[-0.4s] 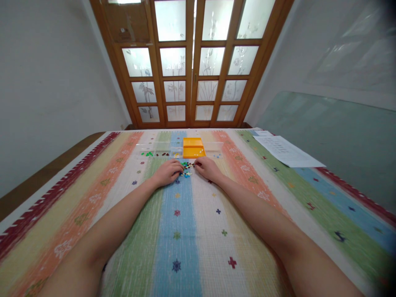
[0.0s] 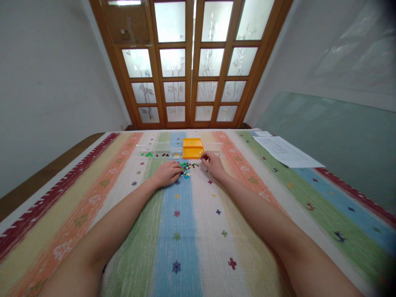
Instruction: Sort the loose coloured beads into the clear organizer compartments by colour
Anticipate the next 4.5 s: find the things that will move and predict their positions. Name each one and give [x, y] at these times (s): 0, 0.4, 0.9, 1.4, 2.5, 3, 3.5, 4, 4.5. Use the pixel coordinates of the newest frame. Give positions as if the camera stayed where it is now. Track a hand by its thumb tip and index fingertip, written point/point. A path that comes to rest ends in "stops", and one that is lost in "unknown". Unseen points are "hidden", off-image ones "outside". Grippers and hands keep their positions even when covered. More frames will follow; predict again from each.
small pale bead: [201, 158] [212, 152] [212, 152] hidden hidden hidden hidden hidden hidden
small green bead: hidden hidden hidden hidden [174, 165] [171, 161] [150, 151] hidden hidden
left hand: [180, 174]/[186, 175] [181, 175]/[186, 175] [179, 171]/[185, 170] [165, 159]/[170, 157] [173, 167]/[178, 167] [169, 163]/[174, 162] [148, 155]/[151, 150] [156, 156]/[160, 153] [182, 174]/[191, 169]
right hand: [204, 160]/[201, 159] [213, 153]/[212, 152] [214, 153]/[211, 152] [206, 159]/[202, 158] [203, 161]/[200, 161] [199, 165]/[199, 166] [198, 166]/[198, 167] [197, 165]/[197, 167] [192, 167]/[192, 169]

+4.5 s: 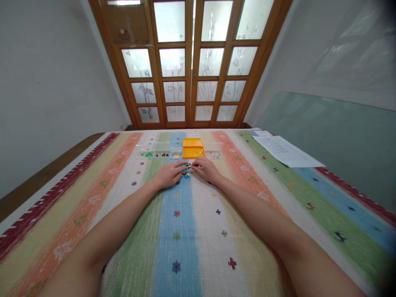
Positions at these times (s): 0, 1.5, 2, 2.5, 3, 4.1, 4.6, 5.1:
small white bead: hidden hidden [192, 168] [192, 167] [193, 166] [201, 153] hidden hidden
left hand: [182, 174]/[191, 169] [191, 179]/[194, 176] [189, 175]/[193, 174] [168, 158]/[173, 158] [164, 157]/[167, 155] [169, 162]/[173, 163] stops
right hand: [192, 167]/[192, 168] [195, 165]/[194, 167] [194, 168]/[193, 169] [194, 169]/[193, 170] [195, 168]/[193, 169] [202, 157]/[199, 152] [203, 157]/[200, 151] [191, 170]/[186, 168]

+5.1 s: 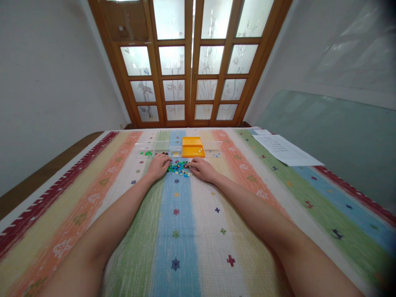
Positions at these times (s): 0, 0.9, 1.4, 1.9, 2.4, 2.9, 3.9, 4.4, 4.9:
small white bead: hidden [191, 166] [198, 157] [200, 153] hidden hidden hidden hidden hidden
small green bead: hidden hidden hidden hidden hidden [170, 164] [167, 161] [160, 154] [146, 150]
right hand: [190, 169]/[186, 167] [192, 169]/[191, 170] [200, 161]/[199, 160] [203, 156]/[199, 152] [200, 157]/[196, 149] [200, 158]/[197, 152] [200, 158]/[196, 154] stops

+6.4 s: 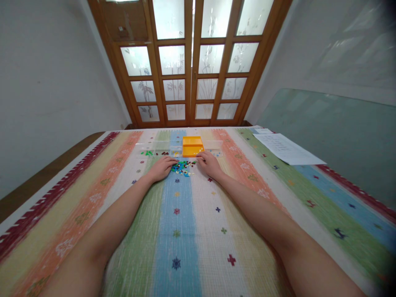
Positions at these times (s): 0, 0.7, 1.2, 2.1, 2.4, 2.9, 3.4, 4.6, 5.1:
small green bead: hidden hidden [172, 163] [164, 153] [160, 151] hidden hidden hidden hidden
small yellow bead: hidden hidden hidden hidden hidden hidden [186, 172] [179, 151] hidden
left hand: [173, 166]/[180, 164] [175, 166]/[181, 163] [171, 165]/[172, 165] [164, 154]/[163, 155] [160, 152]/[160, 150] [166, 158]/[169, 156] [167, 160]/[170, 160] [170, 163]/[173, 162] [167, 163]/[172, 162]
right hand: [199, 159]/[196, 158] [199, 159]/[196, 159] [199, 159]/[196, 159] [199, 159]/[196, 159] [199, 159]/[196, 159] [190, 170]/[187, 171] [191, 174]/[187, 176] [182, 154]/[178, 153] [187, 160]/[184, 158]

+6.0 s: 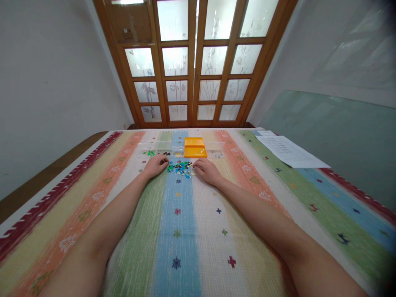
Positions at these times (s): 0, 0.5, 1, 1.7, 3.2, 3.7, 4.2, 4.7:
small green bead: [168, 162] [162, 155] [160, 152] hidden hidden hidden hidden hidden
left hand: [168, 164]/[169, 164] [163, 156]/[162, 156] [161, 154]/[161, 152] [168, 165]/[172, 165] [159, 154]/[159, 152] [161, 152]/[160, 150] [170, 162]/[172, 159] [173, 167]/[174, 166]

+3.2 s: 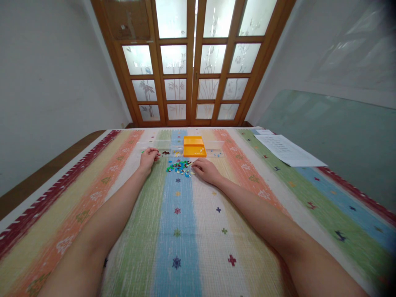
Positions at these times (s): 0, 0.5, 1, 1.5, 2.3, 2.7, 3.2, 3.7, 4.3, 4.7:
small dark bead: hidden hidden hidden [173, 164] [173, 162] [167, 155] [160, 152] [158, 152] hidden hidden
left hand: [158, 153]/[158, 151] [160, 151]/[159, 149] [169, 161]/[171, 158] [173, 166]/[173, 166] [172, 163]/[173, 163] [168, 156]/[168, 157] [161, 152]/[160, 152] [158, 151]/[157, 151] [159, 152]/[159, 149] [160, 151]/[160, 148]

